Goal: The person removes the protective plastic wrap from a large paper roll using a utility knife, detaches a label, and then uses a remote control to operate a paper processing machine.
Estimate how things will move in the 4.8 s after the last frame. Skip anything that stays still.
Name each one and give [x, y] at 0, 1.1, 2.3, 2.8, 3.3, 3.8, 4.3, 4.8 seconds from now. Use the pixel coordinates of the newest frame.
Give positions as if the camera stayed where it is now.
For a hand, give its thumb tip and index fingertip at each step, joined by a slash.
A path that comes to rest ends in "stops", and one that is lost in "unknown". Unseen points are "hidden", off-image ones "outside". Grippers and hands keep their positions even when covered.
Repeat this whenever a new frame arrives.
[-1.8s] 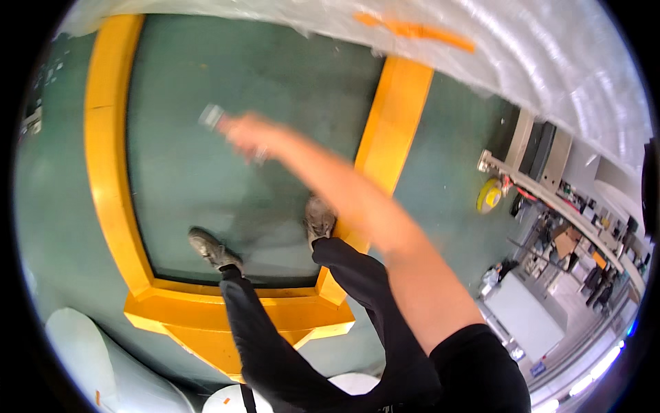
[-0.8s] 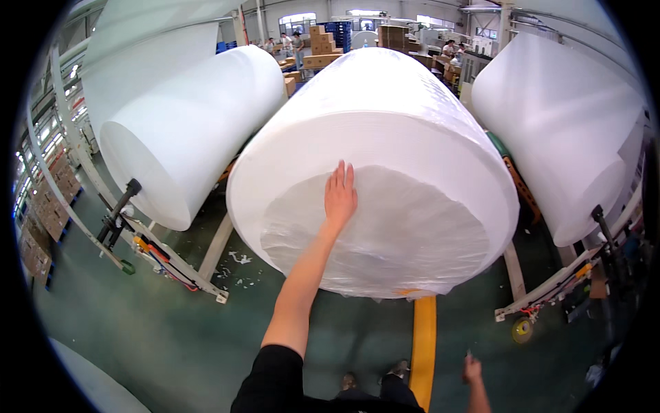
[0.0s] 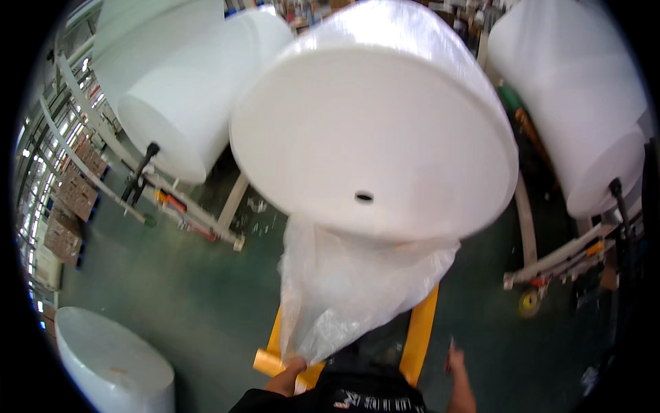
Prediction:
utility knife: [452, 351] [447, 333] [447, 68] [449, 17] outside outside [396, 27] [403, 24]
round plastic end cover: [351, 284] [384, 282] [379, 248] stops
clear plastic roll wrap: [382, 26] [382, 26] [383, 49] [386, 47] [370, 41] [369, 22] [359, 33] [365, 28]
left hand: [311, 355]/[308, 355] [335, 290]/[332, 291] [316, 56]/[314, 57] [327, 46]/[326, 43] [335, 37]/[324, 32] [315, 13]/[305, 17] [328, 31]/[337, 19] [356, 36]/[350, 36]
right hand: [454, 344]/[449, 357] [450, 327]/[445, 328] [436, 82]/[440, 62] [434, 23]/[446, 13] outside outside [389, 32]/[390, 25] [397, 28]/[398, 24]

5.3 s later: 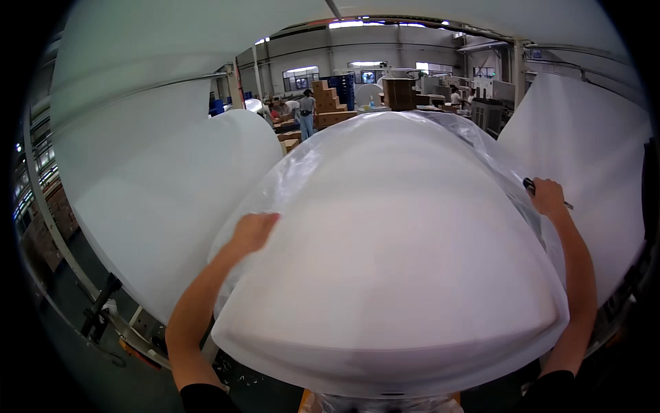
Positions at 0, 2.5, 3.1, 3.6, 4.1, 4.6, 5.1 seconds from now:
utility knife: [542, 192] outside hidden [129, 382] [109, 328] [101, 283] [116, 252]
clear plastic roll wrap: [392, 120] [134, 294] hidden hidden hidden hidden hidden

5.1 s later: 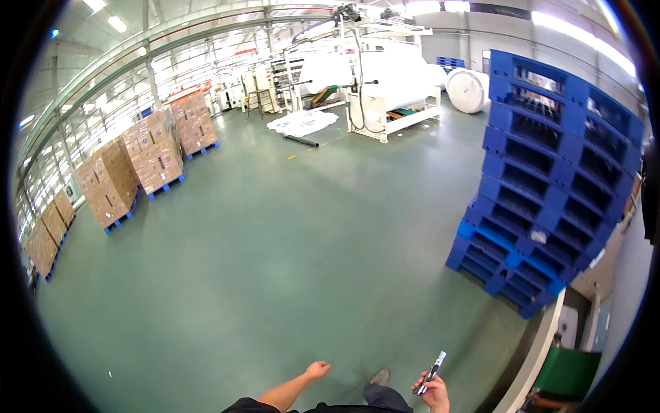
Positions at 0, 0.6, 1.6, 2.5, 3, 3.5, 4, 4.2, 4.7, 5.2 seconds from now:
utility knife: [431, 374] [446, 305] [460, 195] [482, 181] [504, 189] [522, 198] [565, 197] [559, 204] [580, 213] [619, 231]
left hand: [330, 367]/[328, 370] [351, 326]/[350, 333] [395, 215]/[394, 219] [446, 162]/[444, 164] [473, 159]/[470, 161] [517, 156]/[515, 158] [532, 173]/[531, 173] [555, 178]/[554, 178] [589, 197]/[588, 197] [598, 207]/[596, 207]
right hand: [427, 381]/[425, 373] [443, 302]/[445, 310] [458, 195]/[458, 200] [481, 179]/[479, 182] [505, 188]/[502, 189] [523, 198]/[519, 198] [565, 195]/[562, 197] [559, 204]/[556, 202] [581, 213]/[577, 211] [619, 229]/[616, 231]

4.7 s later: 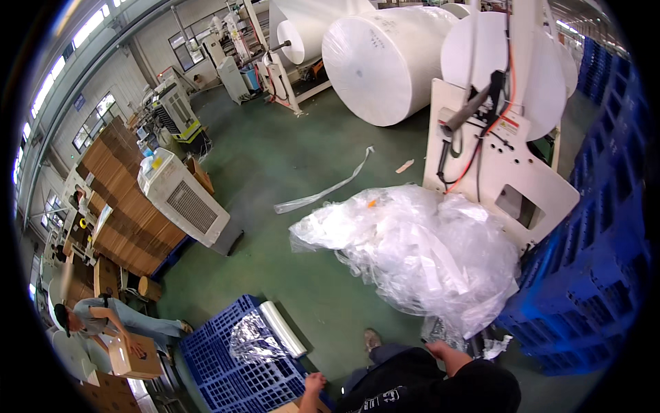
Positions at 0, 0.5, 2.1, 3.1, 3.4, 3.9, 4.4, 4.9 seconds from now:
utility knife: [426, 344] [332, 236] [339, 112] [372, 28] [357, 34] [337, 68] [365, 120] [334, 95]
left hand: [320, 373]/[323, 375] [297, 337]/[300, 340] [273, 130]/[272, 133] [287, 112]/[286, 115] [287, 108]/[286, 110] [265, 121]/[264, 122] [278, 121]/[278, 121] [287, 124]/[288, 126]
right hand: [425, 344]/[432, 352] [329, 239]/[339, 246] [342, 107]/[338, 112] [374, 24]/[373, 26] [357, 30]/[358, 32] [336, 67]/[338, 69] [364, 119]/[366, 121] [333, 93]/[336, 97]

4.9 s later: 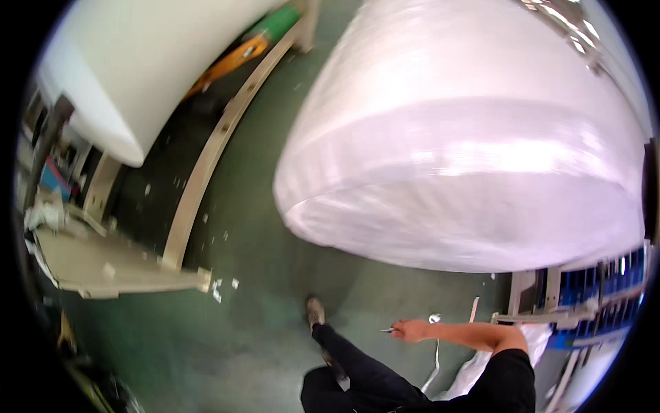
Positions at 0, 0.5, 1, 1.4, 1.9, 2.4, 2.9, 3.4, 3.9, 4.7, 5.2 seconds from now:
utility knife: [394, 330] [615, 210] [626, 206] [604, 236] [490, 278] [345, 350] [499, 349] [463, 395] outside outside outside
round plastic end cover: [459, 219] [459, 219] [459, 219] [459, 219] [459, 219] [459, 219] [459, 219] [459, 219] [366, 281] [351, 305] [351, 305]
left hand: [305, 412]/outside [323, 408]/outside outside outside [367, 379]/[370, 382] outside [404, 335]/[398, 327] [569, 200]/[582, 178] [372, 386]/[361, 383] outside outside
right hand: [393, 333]/[394, 328] [613, 214]/[617, 218] [625, 209]/[629, 211] [601, 241]/[602, 241] [496, 273]/[492, 275] [347, 350]/[348, 352] [498, 346]/[495, 356] outside outside outside outside

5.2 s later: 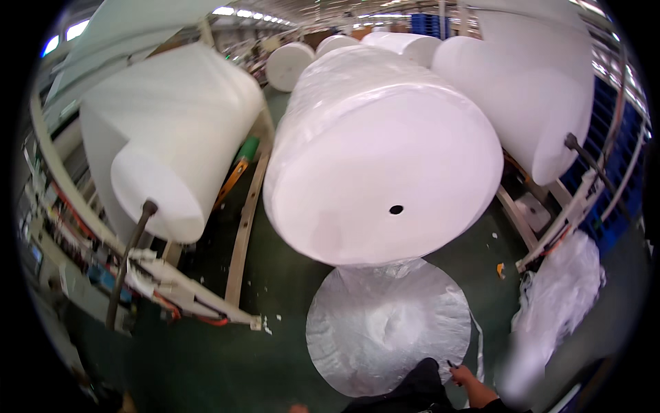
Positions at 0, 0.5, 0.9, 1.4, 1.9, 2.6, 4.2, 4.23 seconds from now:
utility knife: [454, 371] [477, 361] [513, 337] [522, 178] [497, 106] [470, 79] stops
clear plastic roll wrap: [361, 70] [361, 70] [361, 70] [361, 70] [398, 109] [391, 107] [386, 110] [386, 110]
left hand: [308, 400]/[308, 402] [403, 331]/[397, 337] [462, 199]/[461, 200] [451, 113]/[442, 114] [453, 108]/[453, 109] [449, 86]/[447, 90] [446, 82]/[442, 86] [446, 82]/[442, 86]
right hand: [450, 369]/[452, 375] [476, 361]/[476, 358] [513, 331]/[514, 326] [534, 181]/[519, 175] [504, 111]/[495, 107] [472, 83]/[466, 76] [464, 78]/[461, 76] [464, 78]/[462, 75]

